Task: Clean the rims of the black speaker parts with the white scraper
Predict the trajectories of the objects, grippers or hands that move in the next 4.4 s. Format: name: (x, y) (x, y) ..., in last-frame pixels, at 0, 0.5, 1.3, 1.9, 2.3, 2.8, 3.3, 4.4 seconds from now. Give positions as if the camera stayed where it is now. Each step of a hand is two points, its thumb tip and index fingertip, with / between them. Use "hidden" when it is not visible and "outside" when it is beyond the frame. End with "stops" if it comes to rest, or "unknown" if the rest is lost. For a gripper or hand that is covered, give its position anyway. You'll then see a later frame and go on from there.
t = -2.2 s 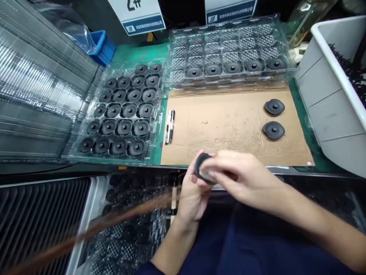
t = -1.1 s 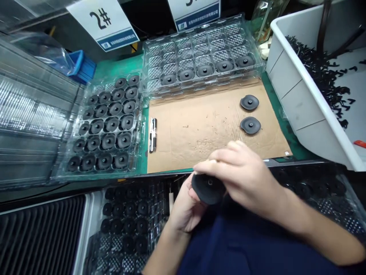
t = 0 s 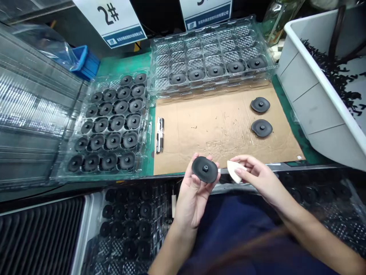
white wedge-shaped scraper: (234, 170) (237, 170) (241, 169) (248, 178) (236, 169) (230, 164) (221, 193) (224, 168)
black oval speaker part: (205, 170) (196, 177) (214, 184) (223, 190) (223, 189) (211, 183) (205, 177) (212, 189)
left hand: (200, 173)/(198, 155) (204, 181)/(199, 162) (202, 187)/(211, 165) (214, 189)/(220, 169) (216, 187)/(220, 168) (195, 191)/(206, 163) (209, 182)/(202, 160) (206, 190)/(212, 164)
right hand: (235, 168)/(230, 162) (202, 178)/(189, 176) (238, 164)/(231, 159) (232, 181)/(217, 180) (230, 178)/(216, 173) (231, 161)/(225, 158) (212, 189)/(199, 193) (227, 174)/(209, 169)

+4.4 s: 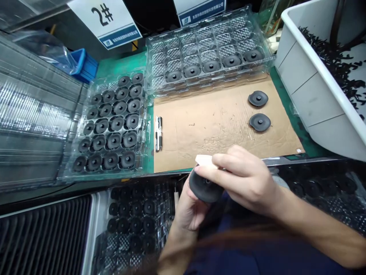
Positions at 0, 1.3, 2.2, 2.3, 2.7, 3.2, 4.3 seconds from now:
white wedge-shaped scraper: (206, 161) (223, 153) (212, 151) (214, 151) (214, 154) stops
black oval speaker part: (206, 184) (194, 183) (194, 180) (195, 178) (206, 178) (213, 180) (106, 269)
left hand: (199, 185)/(207, 160) (180, 195)/(190, 162) (177, 188)/(190, 163) (175, 182)/(192, 162) (213, 192)/(179, 157) (222, 190)/(206, 159) (109, 257)/(103, 259)
right hand: (219, 169)/(202, 165) (227, 154)/(218, 152) (215, 150)/(209, 145) (218, 150)/(211, 144) (233, 167)/(225, 166) (227, 185)/(220, 175) (204, 180)/(207, 180)

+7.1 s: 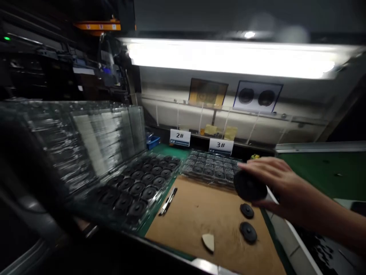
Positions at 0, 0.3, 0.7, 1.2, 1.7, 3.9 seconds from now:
white wedge-shaped scraper: (208, 242) (208, 242) (208, 242) (214, 242) (218, 217) (207, 221)
black oval speaker part: (250, 186) (229, 252) outside (193, 227) (202, 222) (211, 241)
right hand: (253, 199)/(241, 166) outside/(222, 227) outside/(200, 252) (217, 241)/(218, 233) (216, 222)/(214, 212) (217, 223)/(209, 219)

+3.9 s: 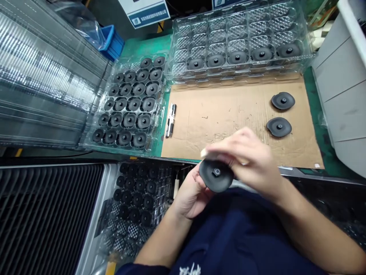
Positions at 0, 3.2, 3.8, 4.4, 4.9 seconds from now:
white wedge-shaped scraper: (207, 154) (215, 141) (193, 160) (202, 158) (226, 149)
black oval speaker part: (216, 173) (208, 164) (206, 163) (204, 162) (201, 162)
left hand: (212, 174)/(216, 160) (195, 160)/(211, 149) unknown
right hand: (223, 158)/(208, 155) (223, 148)/(212, 143) (227, 166)/(209, 157) (223, 162)/(209, 156) (227, 153)/(220, 144)

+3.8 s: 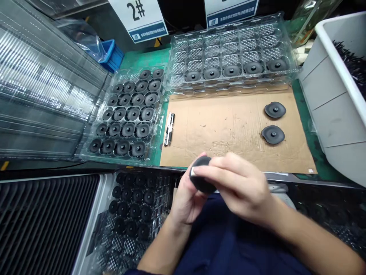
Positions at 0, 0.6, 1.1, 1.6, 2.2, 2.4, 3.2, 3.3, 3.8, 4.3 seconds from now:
white wedge-shaped scraper: (194, 171) (202, 168) (225, 157) (193, 184) (219, 153) (236, 164) (195, 174) (217, 153) (216, 151) (216, 151)
black oval speaker part: (206, 173) (204, 172) (202, 172) (205, 175) (209, 181) (210, 182) (210, 187) (208, 185) (195, 181) (198, 180)
right hand: (227, 176)/(210, 169) (223, 172)/(210, 167) (226, 162)/(219, 153) (213, 192)/(196, 182) (232, 160)/(220, 153) (238, 164)/(231, 157) (218, 173)/(205, 171) (220, 156)/(211, 153) (234, 174)/(225, 169) (227, 175)/(218, 173)

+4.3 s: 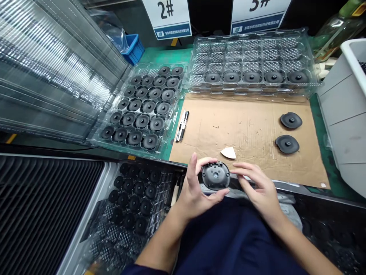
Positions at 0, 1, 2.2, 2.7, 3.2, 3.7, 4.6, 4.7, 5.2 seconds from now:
white wedge-shaped scraper: (229, 153) (229, 153) (229, 153) (229, 153) (229, 153) (229, 153) (229, 153) (228, 153) (230, 171)
black oval speaker part: (216, 176) (224, 185) (142, 59) (152, 69) stops
black oval speaker part: (287, 144) (287, 144) (287, 144) (287, 144) (287, 144) (279, 153) (215, 192) (206, 187) (205, 187)
left hand: (225, 192)/(195, 150) (236, 203)/(212, 147) (141, 62)/(138, 64) (141, 94)/(145, 94) (177, 167)/(175, 162) (236, 192)/(241, 179) (218, 208)/(211, 175) (205, 204)/(204, 172) (200, 200)/(203, 169)
right hand: (241, 177)/(232, 173) (237, 192)/(236, 185) (208, 119)/(201, 121) (208, 119)/(202, 122) (230, 135)/(225, 127) (269, 160)/(284, 141) (232, 170)/(230, 168) (232, 159)/(231, 152) (229, 171)/(223, 166)

